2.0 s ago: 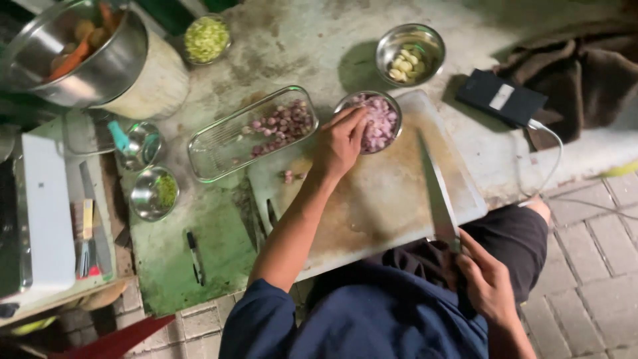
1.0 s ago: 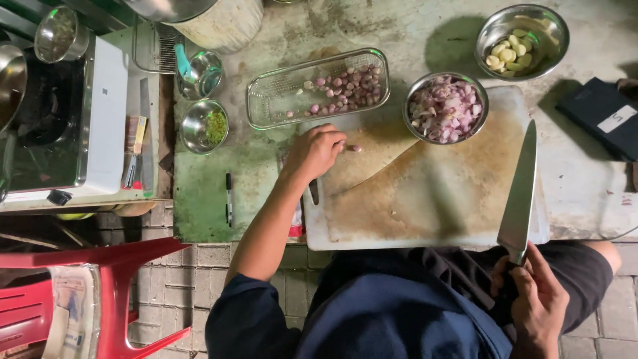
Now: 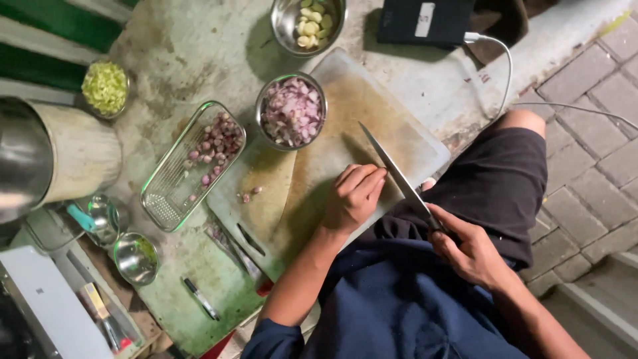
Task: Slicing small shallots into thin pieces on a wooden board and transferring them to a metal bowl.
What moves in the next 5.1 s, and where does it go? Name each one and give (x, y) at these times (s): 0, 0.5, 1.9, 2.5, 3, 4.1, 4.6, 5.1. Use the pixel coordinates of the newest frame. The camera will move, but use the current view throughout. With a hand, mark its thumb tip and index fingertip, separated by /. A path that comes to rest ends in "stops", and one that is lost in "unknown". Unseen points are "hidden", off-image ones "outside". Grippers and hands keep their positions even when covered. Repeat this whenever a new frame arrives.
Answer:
large chef's knife with black handle: (410, 192) (410, 189) (398, 197) (406, 201) (399, 196) (403, 200) (379, 166) (398, 192)
small peeled purple shallot: (327, 184) (385, 170) hidden (389, 169) (387, 168) (389, 168) (391, 174) (380, 170)
right hand: (434, 235)/(424, 207) (438, 237)/(428, 203) (432, 258)/(418, 218) (445, 260)/(425, 220) (437, 254)/(419, 211) (442, 255)/(423, 213) (418, 219)/(398, 179) (439, 248)/(417, 208)

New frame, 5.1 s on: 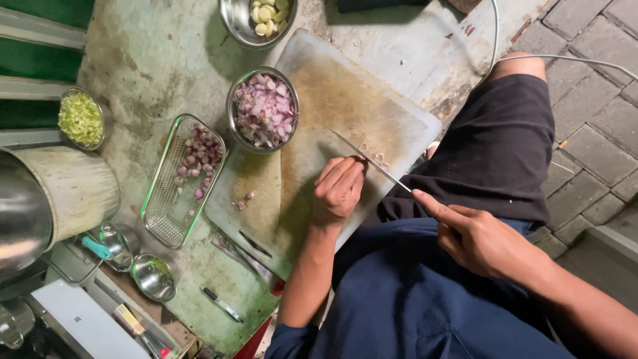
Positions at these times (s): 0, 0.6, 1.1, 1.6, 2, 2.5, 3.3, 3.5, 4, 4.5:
large chef's knife with black handle: (391, 177) (364, 156) (386, 172) (381, 171) (388, 166) (387, 169) (372, 142) (384, 153) (423, 184) (452, 166)
left hand: (360, 162)/(367, 164) (360, 161)/(365, 166) (358, 162)/(365, 165) (358, 162)/(363, 164) (361, 158)/(361, 162) (356, 157)/(361, 157) (359, 164)/(365, 169) (356, 164)/(359, 162) (396, 192)/(395, 155) (352, 161)/(355, 138)
right hand: (442, 228)/(413, 190) (413, 206)/(384, 168) (437, 221)/(409, 183) (427, 218)/(401, 181) (441, 222)/(413, 178) (439, 222)/(410, 178) (419, 191)/(391, 149) (434, 199)/(409, 169) (467, 221)/(444, 200) (497, 208)/(478, 188)

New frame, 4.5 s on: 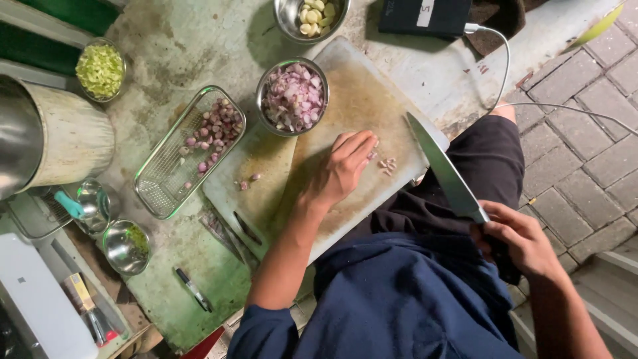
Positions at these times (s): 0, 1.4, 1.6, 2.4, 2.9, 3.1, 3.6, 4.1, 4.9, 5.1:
large chef's knife with black handle: (452, 183) (409, 145) (424, 145) (425, 134) (419, 150) (422, 153) (422, 176) (410, 185) (383, 149) (378, 144)
small peeled purple shallot: (381, 162) (295, 81) hidden hidden hidden hidden hidden hidden hidden hidden
small peeled purple shallot: (255, 177) hidden hidden (262, 175) (302, 162) (320, 157) (372, 141) (375, 138) (382, 155) (381, 156)
left hand: (366, 159)/(375, 137) (290, 96)/(297, 78) (283, 87)/(281, 103) (261, 175)/(261, 168) (361, 166)/(358, 177) (369, 150)/(366, 157) (370, 142)/(371, 141) (368, 134)/(370, 148) (375, 153)/(379, 160) (374, 152)/(380, 159)
right hand: (487, 226)/(471, 207) (433, 193)/(426, 161) (448, 197)/(438, 167) (451, 182)/(434, 160) (447, 197)/(438, 168) (452, 209)/(448, 171) (453, 233)/(446, 193) (439, 244)/(431, 204) (420, 205)/(403, 164) (411, 200)/(397, 161)

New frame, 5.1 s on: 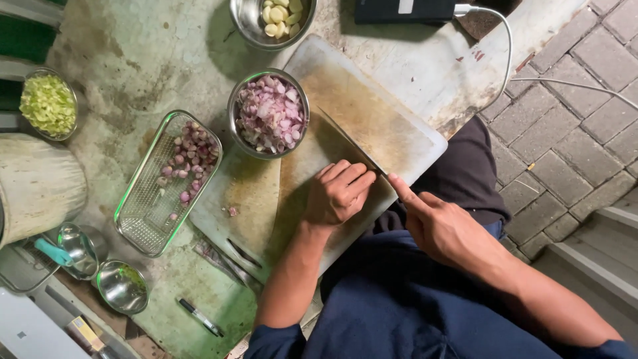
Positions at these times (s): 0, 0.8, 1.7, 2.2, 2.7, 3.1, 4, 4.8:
large chef's knife with black handle: (369, 160) (358, 148) (359, 154) (355, 147) (358, 151) (359, 153) (362, 157) (358, 152)
left hand: (366, 173)/(373, 178) (355, 187)/(363, 191) (366, 184)/(355, 194) (352, 189)/(357, 195) (352, 189)/(359, 191) (348, 188)/(356, 195) (356, 180)/(361, 190) (353, 190)/(357, 196)
right hand: (412, 217)/(393, 177) (397, 206)/(379, 166) (400, 209)/(376, 164) (393, 199)/(372, 156) (396, 210)/(378, 168) (398, 208)/(374, 164) (402, 213)/(381, 167) (393, 204)/(375, 158)

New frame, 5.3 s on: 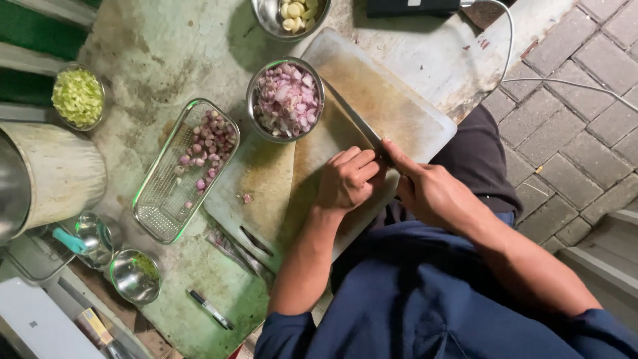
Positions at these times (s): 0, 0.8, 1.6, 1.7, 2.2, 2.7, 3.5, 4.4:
large chef's knife with black handle: (367, 132) (400, 168) (444, 184) (431, 180) (402, 183) (388, 170) (404, 109) (378, 105)
small peeled purple shallot: hidden hidden (389, 161) (389, 160) (376, 163) hidden hidden hidden
left hand: (363, 171)/(367, 178) (428, 200)/(435, 167) (381, 156)/(383, 147) (385, 165)/(386, 146) (382, 171)/(375, 148) (353, 149)/(353, 142) (224, 129)/(225, 121) (194, 160)/(196, 158)
right hand: (398, 182)/(382, 140) (442, 210)/(436, 189) (482, 220)/(464, 200) (469, 217)/(448, 199) (436, 212)/(416, 194) (419, 203)/(403, 174) (435, 157)/(427, 151) (406, 143)/(388, 127)

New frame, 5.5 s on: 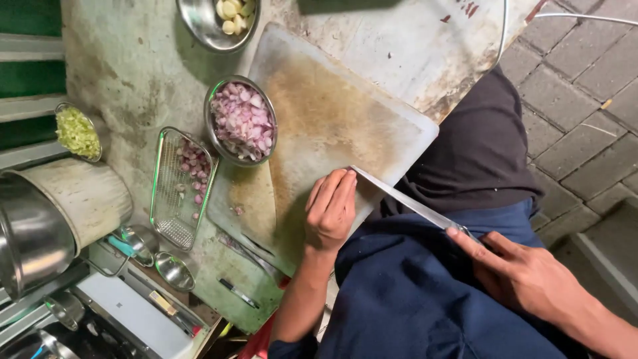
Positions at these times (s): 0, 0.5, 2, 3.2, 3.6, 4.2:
large chef's knife with black handle: (423, 210) (424, 219) (403, 198) (417, 213) (410, 202) (412, 209)
right hand: (478, 265)/(455, 233) (480, 280)/(455, 240) (454, 255)/(430, 215) (472, 274)/(446, 236) (461, 261)/(436, 222) (469, 269)/(442, 231)

